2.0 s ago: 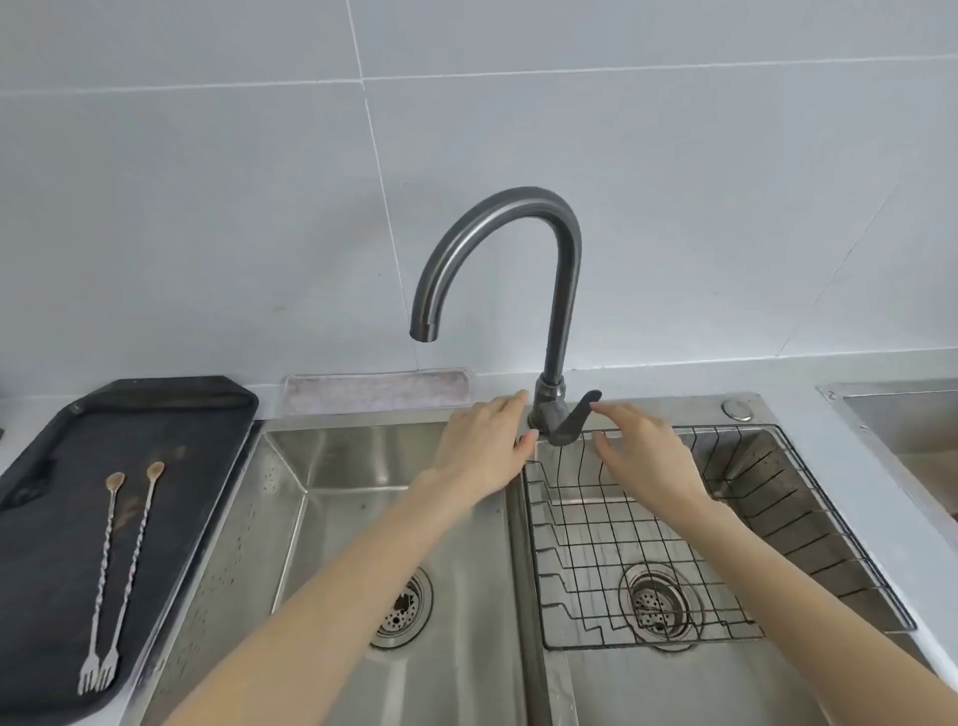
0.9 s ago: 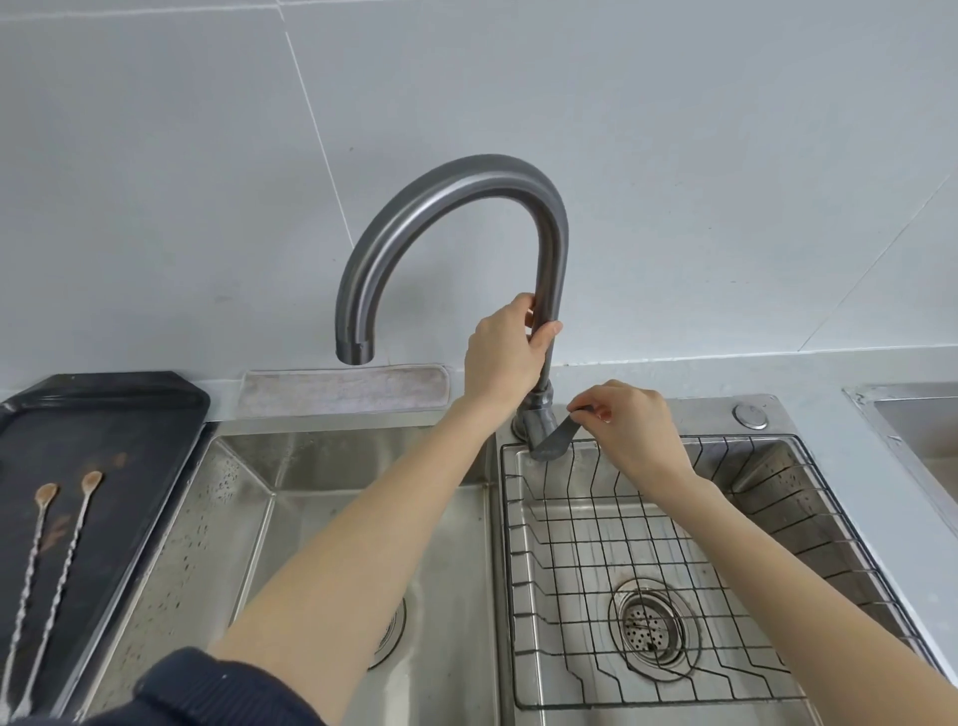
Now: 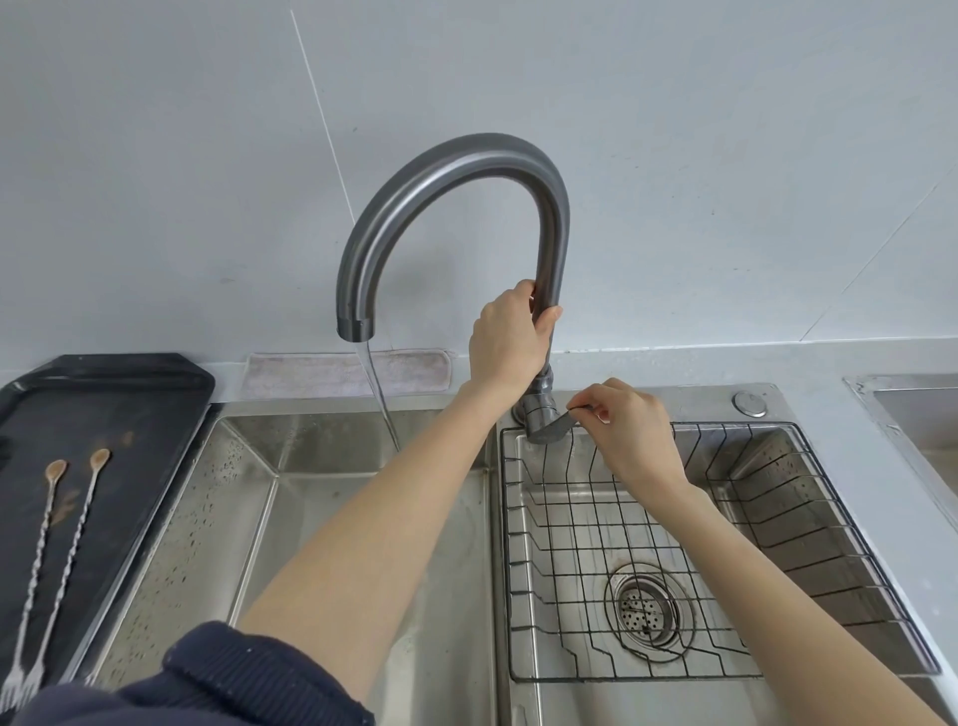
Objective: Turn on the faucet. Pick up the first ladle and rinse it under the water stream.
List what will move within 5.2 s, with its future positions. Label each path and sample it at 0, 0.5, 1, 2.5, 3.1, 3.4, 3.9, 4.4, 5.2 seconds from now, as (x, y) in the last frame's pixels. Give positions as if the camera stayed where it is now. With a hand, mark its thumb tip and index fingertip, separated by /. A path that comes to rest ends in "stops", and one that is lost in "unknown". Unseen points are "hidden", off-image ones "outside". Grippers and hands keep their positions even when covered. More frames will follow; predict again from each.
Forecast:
twisted metal ladle with fork end: (67, 569) (67, 569) (67, 569) (67, 569) (67, 569) (67, 569) (59, 573) (62, 543) (151, 529)
left hand: (555, 302)/(537, 300) (551, 310)/(536, 292) (507, 425)/(501, 369) (48, 570)/(49, 502) (44, 580)/(35, 576) (63, 576)/(51, 587) (66, 579)/(56, 602) (45, 566)/(44, 586) (141, 561)/(158, 558)
right hand: (575, 408)/(570, 411) (575, 405)/(568, 402) (552, 446)/(540, 420) (128, 563)/(166, 504) (53, 546)/(78, 539) (62, 556)/(93, 556) (73, 562)/(59, 555) (57, 552)/(62, 558) (143, 510)/(141, 517)

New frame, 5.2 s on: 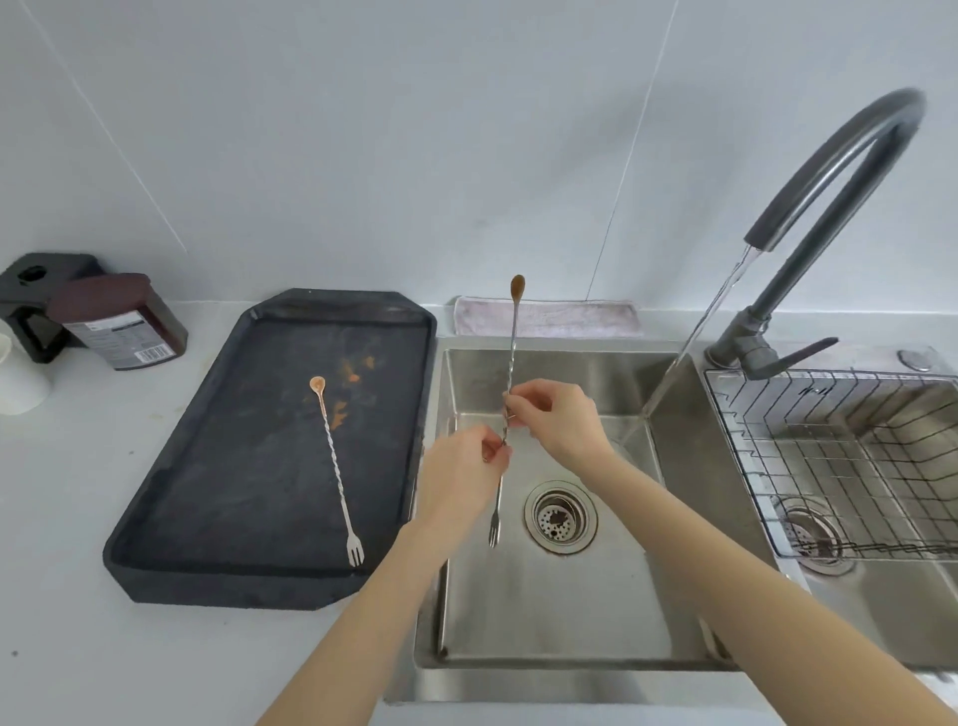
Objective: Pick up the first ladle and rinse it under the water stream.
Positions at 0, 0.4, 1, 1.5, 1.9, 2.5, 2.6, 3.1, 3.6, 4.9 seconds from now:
twisted metal ladle with fork end: (506, 413) (641, 433) (704, 416) (709, 407) (722, 404) (711, 399) (707, 387) (714, 364) (717, 384) (692, 371)
left hand: (503, 438)/(500, 441) (586, 471)/(598, 480) (633, 469)/(650, 475) (664, 432)/(661, 435) (668, 435)/(678, 440) (669, 421)/(682, 431) (675, 400)/(677, 408) (688, 359)/(684, 361) (680, 346)/(685, 350) (691, 354)/(677, 354)
right hand: (509, 396)/(500, 403) (613, 417)/(603, 406) (670, 387)/(673, 371) (673, 382)/(680, 375) (700, 318)/(685, 316) (692, 322)/(671, 319) (693, 322)/(672, 313) (706, 313)/(689, 306) (697, 348)/(689, 326) (687, 325)/(687, 339)

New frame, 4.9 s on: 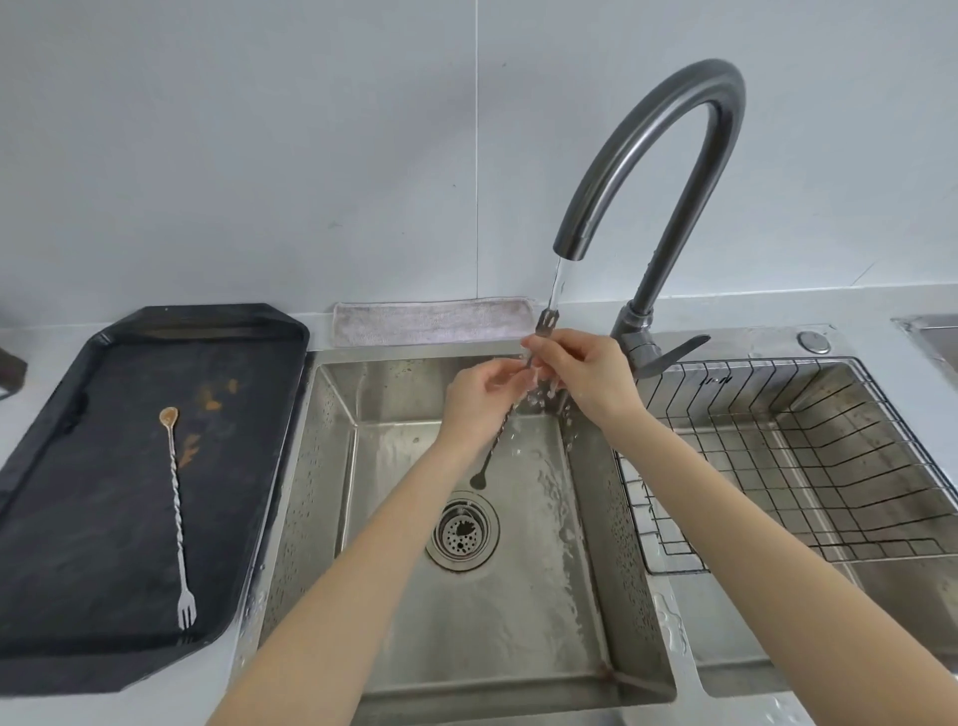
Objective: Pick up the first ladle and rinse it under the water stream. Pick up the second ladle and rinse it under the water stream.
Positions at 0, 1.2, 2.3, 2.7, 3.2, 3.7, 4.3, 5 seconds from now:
twisted metal ladle with fork end: (513, 398) (512, 438) (499, 526) (498, 532) stops
left hand: (540, 368)/(535, 365) (505, 464)/(513, 460) (487, 536)/(507, 523) (488, 539)/(516, 528) (462, 513)/(463, 492) (359, 459)/(355, 423) (186, 481)/(171, 455) (189, 490)/(178, 500)
right hand: (530, 337)/(527, 354) (521, 366)/(515, 373) (507, 515)/(501, 509) (504, 522)/(500, 516) (487, 494)/(490, 477) (391, 454)/(404, 417) (212, 500)/(234, 477) (184, 532)/(204, 522)

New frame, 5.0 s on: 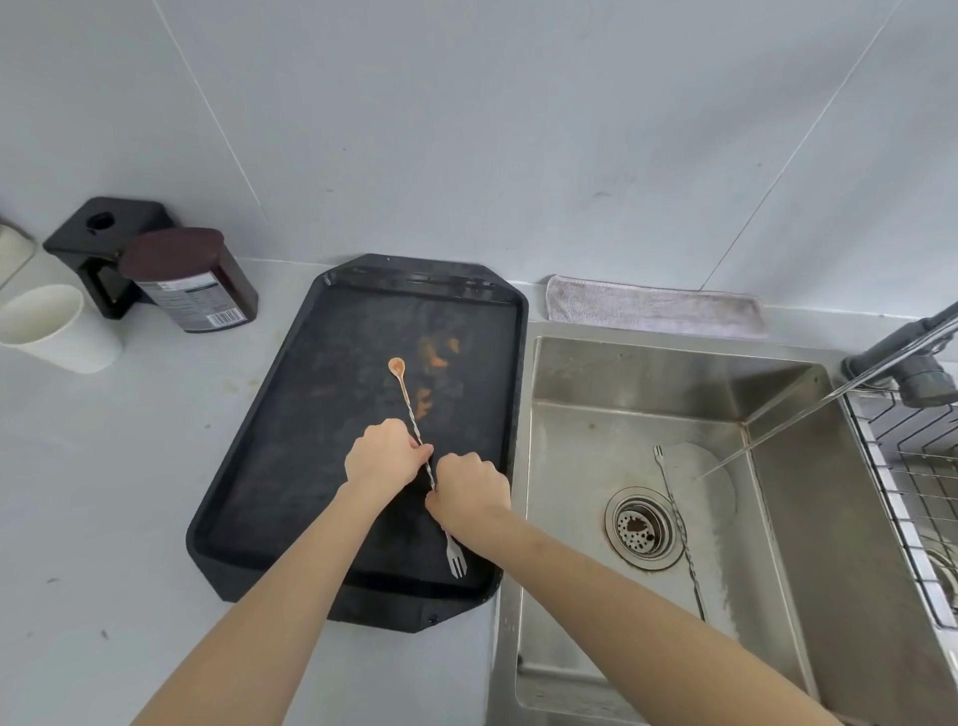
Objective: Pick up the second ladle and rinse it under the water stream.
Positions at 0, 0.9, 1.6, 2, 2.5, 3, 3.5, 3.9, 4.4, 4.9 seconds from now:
twisted metal ladle with fork end: (427, 466) (428, 445) (580, 407) (744, 443) (833, 484) (841, 488) (849, 451) (872, 440) (880, 450) (911, 443)
left hand: (427, 443)/(409, 450) (433, 422)/(424, 431) (591, 372)/(591, 378) (762, 412)/(766, 426) (839, 452)/(845, 464) (849, 453)/(842, 457) (861, 423)/(845, 428) (878, 395)/(906, 411) (880, 393)/(916, 418) (908, 381)/(936, 396)
right hand: (434, 485)/(443, 478) (436, 473)/(440, 469) (590, 458)/(584, 455) (748, 495)/(736, 489) (888, 383)/(847, 373) (878, 362)/(874, 369) (882, 352)/(881, 327) (916, 333)/(890, 314) (923, 325)/(891, 305) (930, 312)/(927, 300)

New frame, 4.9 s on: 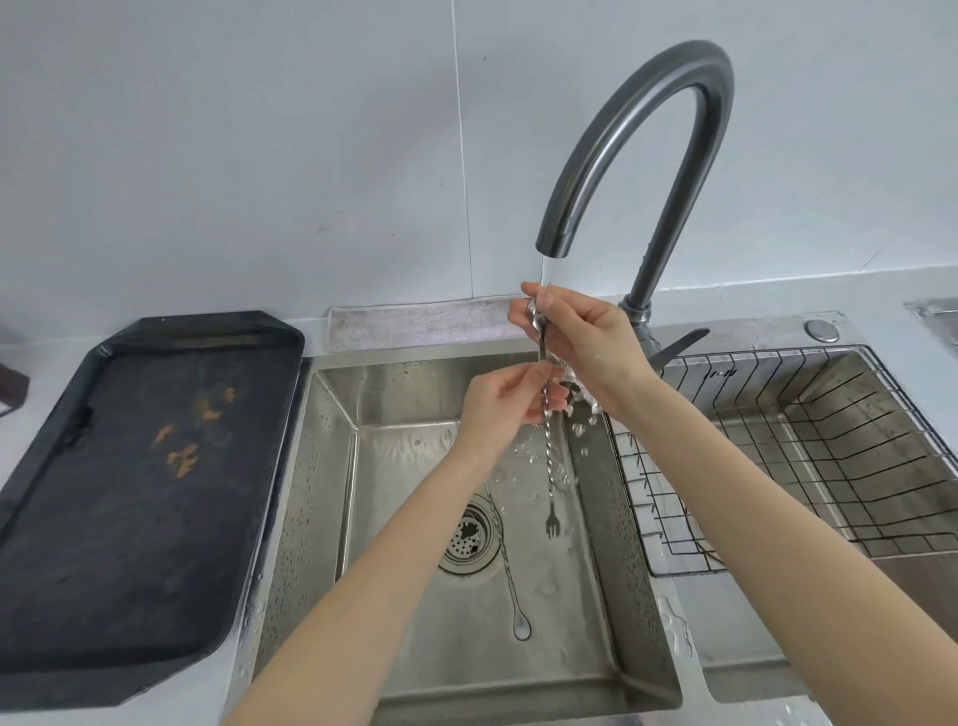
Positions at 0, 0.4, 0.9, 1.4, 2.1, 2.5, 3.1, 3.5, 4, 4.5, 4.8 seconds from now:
twisted metal ladle with fork end: (546, 419) (545, 414) (541, 392) (481, 380) (527, 406) (538, 374) (507, 421) (505, 471) (524, 519) (525, 529) (526, 533)
left hand: (549, 361)/(568, 371) (548, 361)/(564, 357) (489, 314)/(509, 305) (429, 405)/(441, 411) (546, 372)/(549, 383) (545, 353)/(549, 351) (501, 393)/(507, 386) (502, 459)/(504, 449) (509, 502)/(513, 492) (518, 518)/(523, 514) (513, 512)/(516, 507)
right hand: (536, 300)/(521, 291) (536, 292)/(518, 302) (555, 401)/(535, 405) (550, 340)/(534, 347) (530, 326)/(525, 334) (546, 339)/(531, 326) (514, 444)/(506, 439) (507, 478)/(506, 477) (527, 517)/(525, 517) (536, 531)/(527, 529) (538, 524)/(531, 522)

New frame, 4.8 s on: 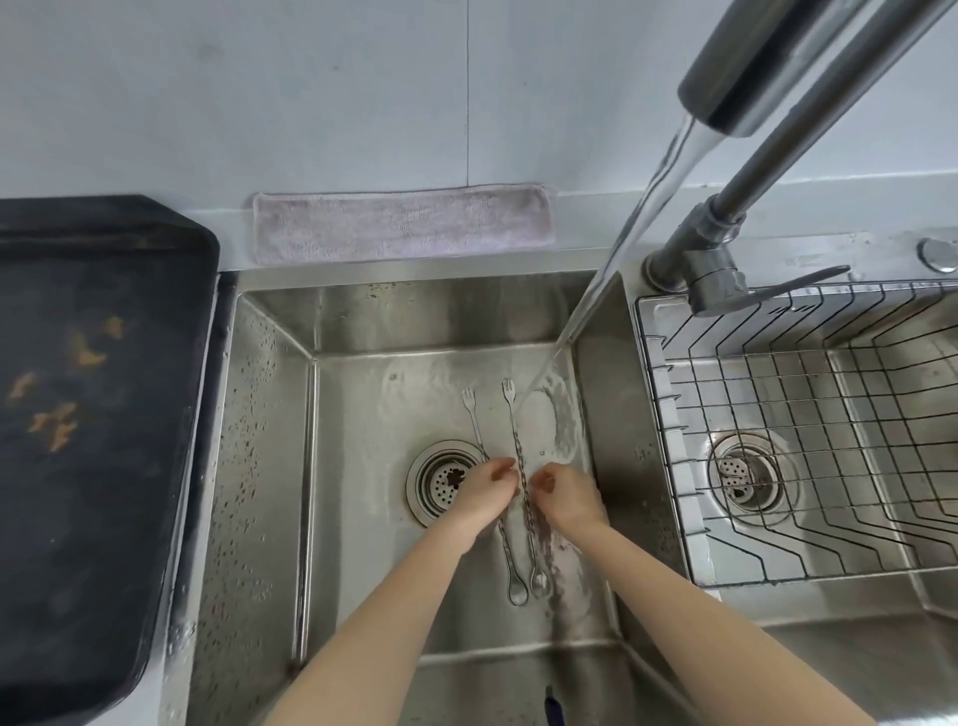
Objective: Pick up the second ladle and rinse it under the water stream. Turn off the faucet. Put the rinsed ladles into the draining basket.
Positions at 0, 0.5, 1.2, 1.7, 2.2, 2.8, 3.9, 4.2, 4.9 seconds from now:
dark gray faucet lever: (774, 289) (774, 289) (774, 289) (774, 289) (774, 289) (777, 288) (803, 279) stops
left hand: (513, 471)/(514, 459) (512, 469)/(506, 435) (651, 438)/(631, 377) (815, 264)/(780, 190) (950, 36)/outside (931, 4)/(881, 7) (835, 139)/(791, 78) (683, 279)/(649, 206) (473, 411)/(448, 360)
right hand: (541, 483)/(531, 476) (556, 480)/(545, 442) (735, 468)/(712, 404) (891, 353)/(869, 285) (856, 273)/(832, 240) (845, 252)/(817, 252) (852, 251)/(830, 210) (774, 310)/(754, 254) (556, 411)/(553, 378)

